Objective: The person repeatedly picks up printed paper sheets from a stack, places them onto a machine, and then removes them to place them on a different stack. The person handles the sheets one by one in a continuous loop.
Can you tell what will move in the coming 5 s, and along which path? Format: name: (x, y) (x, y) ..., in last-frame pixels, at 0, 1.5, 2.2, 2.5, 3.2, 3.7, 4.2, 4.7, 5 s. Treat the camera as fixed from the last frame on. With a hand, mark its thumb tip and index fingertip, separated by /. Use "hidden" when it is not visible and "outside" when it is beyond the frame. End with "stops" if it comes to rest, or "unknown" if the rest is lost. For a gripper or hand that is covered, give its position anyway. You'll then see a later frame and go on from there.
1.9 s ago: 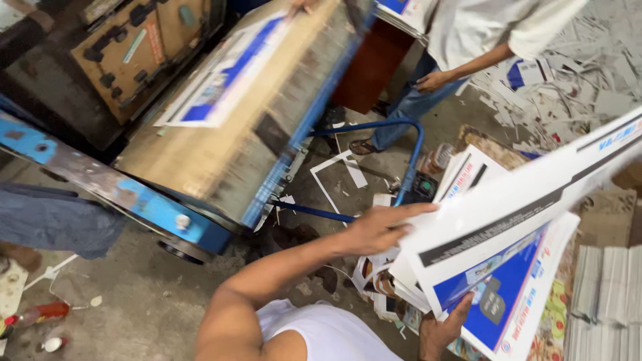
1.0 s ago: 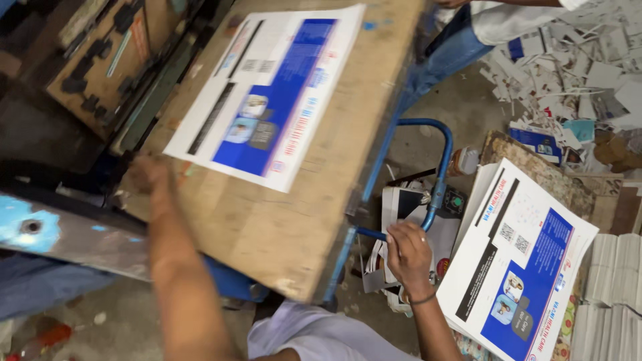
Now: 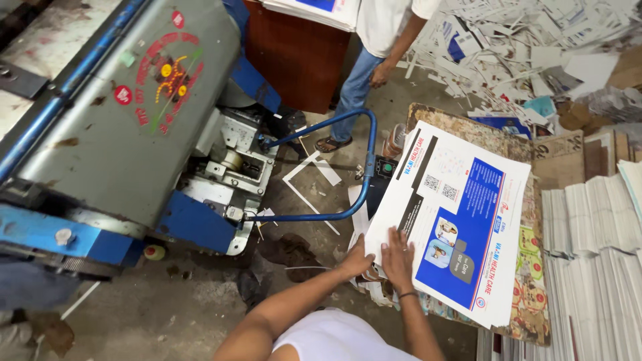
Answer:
blue and white printed sheet: (451, 221) (171, 97) (171, 97) (171, 97) (171, 97) (171, 97) (171, 97) (171, 97) hidden
blue and white printed sheet: hidden (389, 194) (443, 216) (451, 219) (328, 72) (168, 84) hidden hidden hidden
left hand: (373, 248)/(363, 228) (66, 152)/(68, 147) (273, 197)/(282, 190) (376, 250)/(362, 226) (221, 157)/(230, 143) (117, 154)/(116, 148) outside (309, 211)/(317, 204) (370, 231)/(365, 211)
right hand: (385, 241)/(394, 225) (329, 176)/(329, 169) (440, 251)/(438, 231) (414, 277)/(436, 254) (351, 223)/(358, 195) (232, 166)/(223, 148) (311, 227)/(304, 218) (439, 252)/(448, 234) (390, 266)/(412, 243)

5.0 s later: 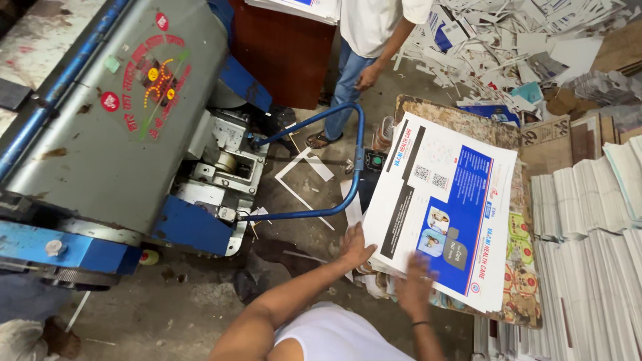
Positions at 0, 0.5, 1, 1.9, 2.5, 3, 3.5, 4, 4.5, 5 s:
blue and white printed sheet: (441, 209) (434, 161) (223, 110) hidden hidden outside outside outside outside hidden
blue and white printed sheet: hidden (427, 205) (427, 205) (427, 205) (434, 212) (386, 127) (194, 109) (112, 94) hidden hidden
blue and white printed sheet: hidden hidden hidden hidden hidden (428, 199) (428, 199) (428, 199) (443, 217) (447, 210)
left hand: (372, 240)/(365, 218) (300, 204)/(315, 181) (126, 170)/(129, 163) (140, 190)/(140, 186) (377, 235)/(371, 210) (244, 197)/(258, 178) (126, 170)/(128, 171) outside (246, 184)/(256, 179) (382, 236)/(375, 209)
right hand: (394, 275)/(416, 251) (378, 258)/(408, 246) (241, 181)/(227, 162) (329, 288)/(323, 278) (374, 280)/(391, 259) (364, 251)/(380, 226) (233, 180)/(220, 159) (303, 215)/(304, 213) (410, 263)/(412, 249) (380, 276)/(398, 255)

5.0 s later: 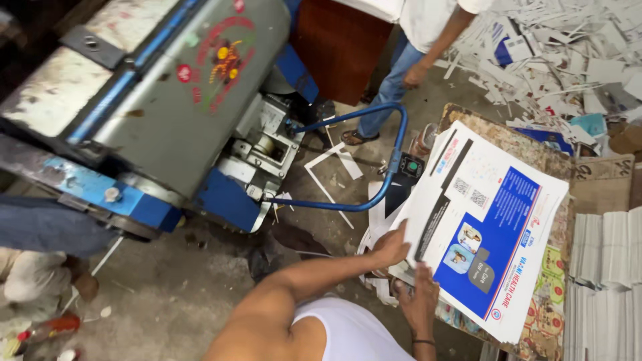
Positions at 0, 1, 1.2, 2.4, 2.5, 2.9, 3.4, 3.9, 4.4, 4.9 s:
blue and white printed sheet: (481, 229) (230, 84) (225, 77) hidden hidden (167, 79) (167, 79) (167, 79) (167, 79) hidden
blue and white printed sheet: hidden (382, 157) (382, 157) (506, 216) (505, 216) (379, 109) (180, 45) outside stops
left hand: (410, 244)/(407, 215) (158, 135)/(153, 130) (137, 132)/(135, 128) (404, 247)/(401, 221) (419, 240)/(421, 213) (300, 181)/(305, 156) (169, 136)/(170, 130) (60, 142)/(59, 136) (276, 185)/(289, 175) (413, 236)/(413, 215)
right hand: (400, 284)/(423, 265) (264, 157)/(259, 140) (275, 154)/(273, 143) (399, 281)/(419, 262) (409, 284)/(432, 268) (392, 244)/(421, 229) (272, 160)/(263, 141) (334, 216)/(326, 212) (434, 267)/(429, 258) (403, 278)/(425, 261)

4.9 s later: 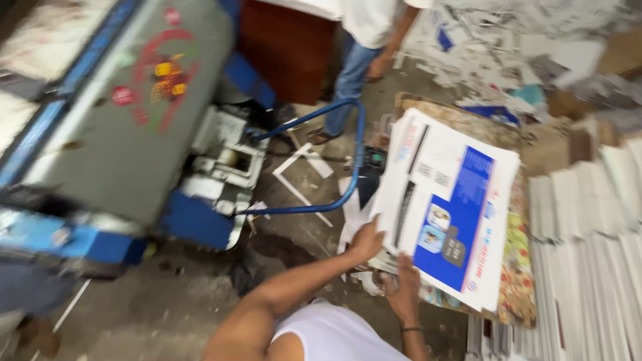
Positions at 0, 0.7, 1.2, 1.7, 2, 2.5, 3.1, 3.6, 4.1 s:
blue and white printed sheet: (446, 206) (261, 106) (191, 110) hidden hidden hidden outside stops
blue and white printed sheet: hidden (431, 193) (431, 193) (431, 193) (447, 209) (452, 201) (283, 91) (174, 131) (326, 135)
left hand: (385, 234)/(382, 212) (162, 168)/(164, 156) (86, 169)/(76, 169) outside (268, 202)/(277, 196) (391, 237)/(389, 211) (176, 158)/(176, 146) (65, 209)/(66, 193) (176, 201)/(179, 191)
right hand: (383, 277)/(401, 256) (299, 197)/(284, 175) (248, 176)/(244, 170) (310, 269)/(302, 261) (442, 244)/(451, 226) (395, 273)/(412, 252) (314, 196)/(302, 174) (230, 166)/(218, 156) (393, 200)/(391, 199)

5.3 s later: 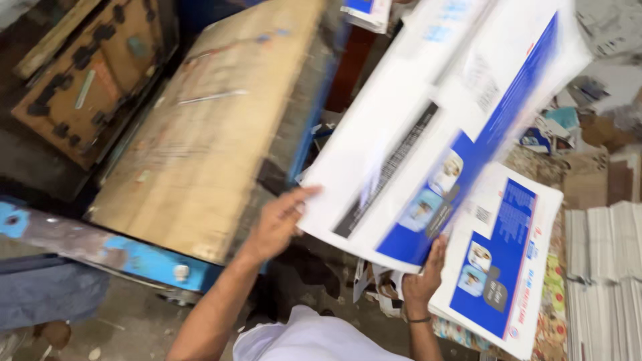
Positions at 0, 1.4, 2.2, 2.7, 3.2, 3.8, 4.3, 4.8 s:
blue and white printed sheet: (446, 135) hidden hidden (270, 37) hidden hidden hidden hidden
blue and white printed sheet: (499, 256) (499, 256) (517, 245) (404, 108) (254, 91) hidden hidden (226, 106)
blue and white printed sheet: hidden hidden hidden (479, 226) (479, 226) (479, 226) (483, 240) (527, 238)
left hand: (305, 208)/(315, 190) (207, 186)/(209, 179) (453, 264)/(461, 239) (280, 175)/(286, 162) (178, 144)/(179, 144) (199, 147)/(199, 146) (397, 203)/(396, 192) (455, 250)/(472, 222)
right hand: (414, 256)/(437, 240) (434, 308)/(435, 297) (435, 300)/(461, 286) (401, 238)/(407, 212) (330, 187)/(329, 172) (443, 242)/(469, 236) (523, 272)/(550, 271) (457, 293)/(490, 288)

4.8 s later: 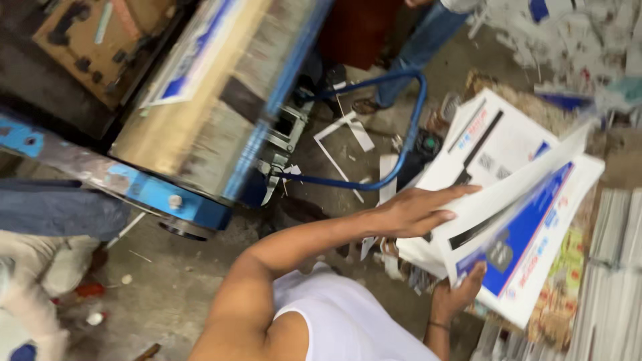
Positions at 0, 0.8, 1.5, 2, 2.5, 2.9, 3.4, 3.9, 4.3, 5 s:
blue and white printed sheet: (517, 206) (239, 45) hidden hidden outside outside outside outside hidden hidden
blue and white printed sheet: (481, 155) (481, 155) (481, 155) (496, 193) (484, 143) (299, 47) (207, 37) stops
blue and white printed sheet: hidden hidden hidden hidden (504, 208) (504, 208) (504, 208) (489, 211) (485, 197) (500, 127)
left hand: (436, 214)/(456, 186) (147, 92)/(143, 87) (217, 132)/(224, 125) (403, 219)/(399, 194) (368, 166)/(380, 140) (207, 104)/(208, 95) (118, 88)/(111, 89) (139, 131)/(140, 122) (383, 199)/(387, 182) (339, 149)/(353, 130)
right hand: (442, 263)/(478, 260) (272, 128)/(267, 108) (393, 230)/(389, 216) (418, 252)/(442, 234) (428, 242)/(457, 232) (328, 158)/(318, 132) (357, 138)/(357, 129) (420, 184)/(433, 171) (504, 255)/(527, 250) (418, 221)/(446, 208)

